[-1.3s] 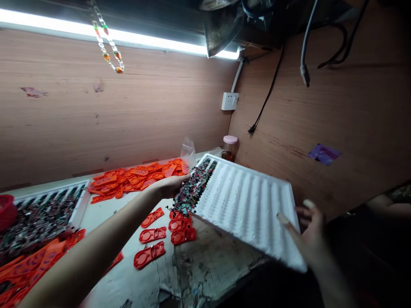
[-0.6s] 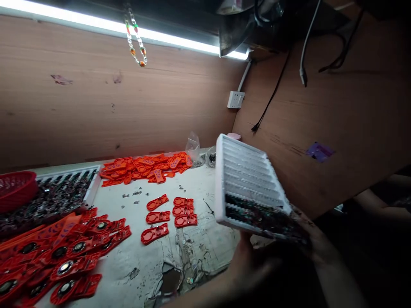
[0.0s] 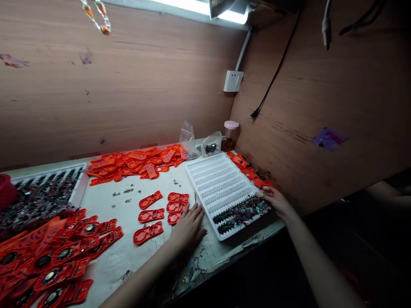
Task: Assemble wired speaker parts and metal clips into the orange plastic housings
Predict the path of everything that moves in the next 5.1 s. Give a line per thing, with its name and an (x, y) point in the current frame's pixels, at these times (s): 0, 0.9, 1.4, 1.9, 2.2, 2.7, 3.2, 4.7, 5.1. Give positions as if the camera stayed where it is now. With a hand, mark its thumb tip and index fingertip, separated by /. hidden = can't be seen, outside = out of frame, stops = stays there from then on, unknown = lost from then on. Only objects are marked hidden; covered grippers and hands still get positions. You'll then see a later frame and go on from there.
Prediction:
white ridged plastic tray: (228, 192) (228, 184) (228, 184) (228, 184) (228, 184) (228, 184) (228, 184) (220, 183) (221, 184)
left hand: (204, 229)/(206, 212) (226, 204)/(232, 195) (226, 203)/(235, 198) (230, 208)/(236, 196) (235, 206)/(233, 193) (235, 198)/(233, 189) (245, 210)/(252, 210) (257, 195)/(256, 186) (254, 191)/(256, 184)
right hand: (258, 193)/(260, 188) (252, 219)/(249, 205) (248, 202)/(242, 194) (249, 210)/(243, 195) (250, 210)/(245, 199) (252, 197)/(246, 188) (256, 193)/(249, 184) (271, 191)/(266, 182) (270, 187)/(266, 179)

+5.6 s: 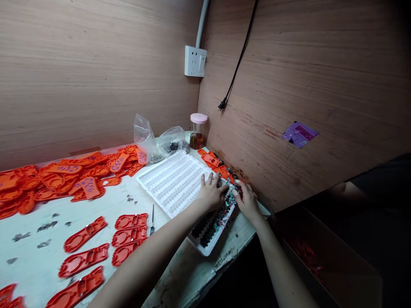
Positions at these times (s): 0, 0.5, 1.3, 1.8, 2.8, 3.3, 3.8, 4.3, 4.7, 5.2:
white ridged plastic tray: (185, 193) (185, 195) (193, 192) (199, 198) stops
bunch of wired black speakers: hidden hidden (211, 235) (209, 240) (214, 235) (217, 228) (212, 226) (173, 284) outside outside
left hand: (226, 196)/(228, 187) (222, 196)/(225, 185) (207, 253)/(210, 238) (213, 251)/(203, 224) (215, 250)/(214, 233) (214, 235)/(213, 233) (215, 226)/(214, 230) (177, 261)/(170, 269) outside outside
right hand: (237, 192)/(236, 183) (242, 194)/(240, 185) (222, 231)/(216, 220) (216, 239)/(211, 223) (220, 238)/(211, 218) (233, 206)/(230, 204) (236, 203)/(231, 203) (233, 232)/(232, 219) outside (115, 304)/(114, 299)

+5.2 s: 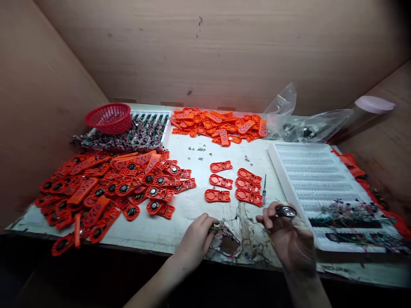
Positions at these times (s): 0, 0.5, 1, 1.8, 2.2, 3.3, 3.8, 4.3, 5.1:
bunch of wired black speakers: (217, 231) (209, 222) stops
small round wired speaker: (285, 211) (213, 195) (209, 195) hidden hidden hidden hidden hidden hidden
left hand: (215, 233)/(222, 227) (207, 199)/(213, 185) (208, 198)/(212, 189) (210, 200)/(215, 195) (222, 195)/(226, 191) (219, 202)/(223, 200) stops
right hand: (286, 216)/(277, 212) (214, 198)/(216, 199) (213, 194)/(214, 198) (231, 202)/(229, 201) (231, 197)/(231, 192) (233, 198)/(237, 202) (230, 195)/(235, 199) (230, 195)/(235, 198) (230, 196)/(231, 200)

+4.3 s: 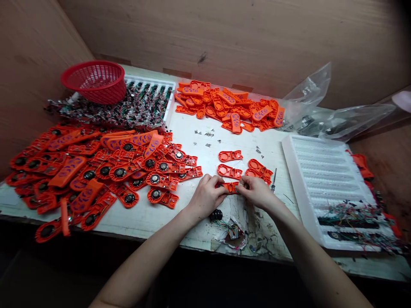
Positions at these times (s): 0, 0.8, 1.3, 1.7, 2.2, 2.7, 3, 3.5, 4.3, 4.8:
orange plastic housing: (229, 187) (229, 188) (229, 188) (229, 188) (227, 188) (229, 188) (205, 169) hidden hidden hidden
small round wired speaker: hidden hidden hidden hidden hidden (221, 188) (195, 172) hidden hidden hidden
small round wired speaker: hidden hidden hidden hidden hidden hidden hidden hidden (297, 191) (253, 186)
left hand: (227, 194)/(229, 193) (225, 194)/(230, 193) (225, 194)/(229, 193) (226, 194)/(229, 193) (226, 194)/(229, 194) (227, 194)/(226, 188) (198, 177)/(199, 165) (220, 219)/(229, 210) (230, 217)/(231, 205) (251, 189)/(255, 185)
right hand: (239, 187)/(244, 191) (238, 188)/(239, 192) (239, 188)/(244, 194) (239, 189)/(242, 194) (237, 189)/(237, 191) (235, 190)/(246, 186) (247, 189)/(250, 189) (225, 220)/(228, 215) (292, 196)/(287, 188) (259, 195)/(250, 190)

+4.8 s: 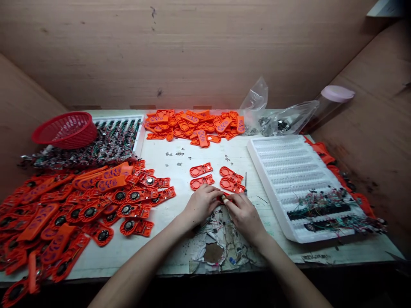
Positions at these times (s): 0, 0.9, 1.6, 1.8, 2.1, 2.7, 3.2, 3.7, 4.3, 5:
orange plastic housing: (228, 197) (231, 200) (236, 202) stops
left hand: (222, 201)/(225, 196) (222, 199)/(223, 200) (234, 200)/(237, 200) (232, 205)/(238, 202) (233, 202)/(234, 204) (231, 197)/(233, 199) (228, 201)/(234, 201) (235, 207)/(237, 203) (239, 205)/(238, 205) (234, 207)/(231, 211)
right hand: (229, 206)/(221, 202) (240, 213)/(238, 209) (246, 212)/(241, 202) (247, 206)/(243, 206) (244, 213)/(238, 202) (244, 203)/(242, 207) (246, 206)/(250, 213) (244, 204)/(244, 208) (246, 205)/(248, 210) (244, 202)/(249, 209)

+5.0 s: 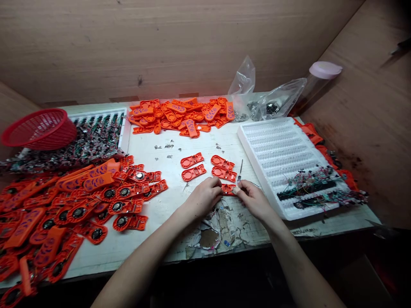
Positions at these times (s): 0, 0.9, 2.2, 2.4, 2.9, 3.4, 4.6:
left hand: (225, 194)/(223, 198) (225, 188)/(225, 184) (223, 190)/(223, 189) (222, 190)/(222, 189) (223, 190)/(223, 189) (223, 190)/(223, 190) (222, 191)/(222, 184)
right hand: (235, 188)/(240, 194) (234, 188)/(236, 193) (229, 188)/(231, 191) (229, 187)/(230, 192) (228, 185)/(232, 190) (228, 185)/(228, 189) (227, 190)/(232, 187)

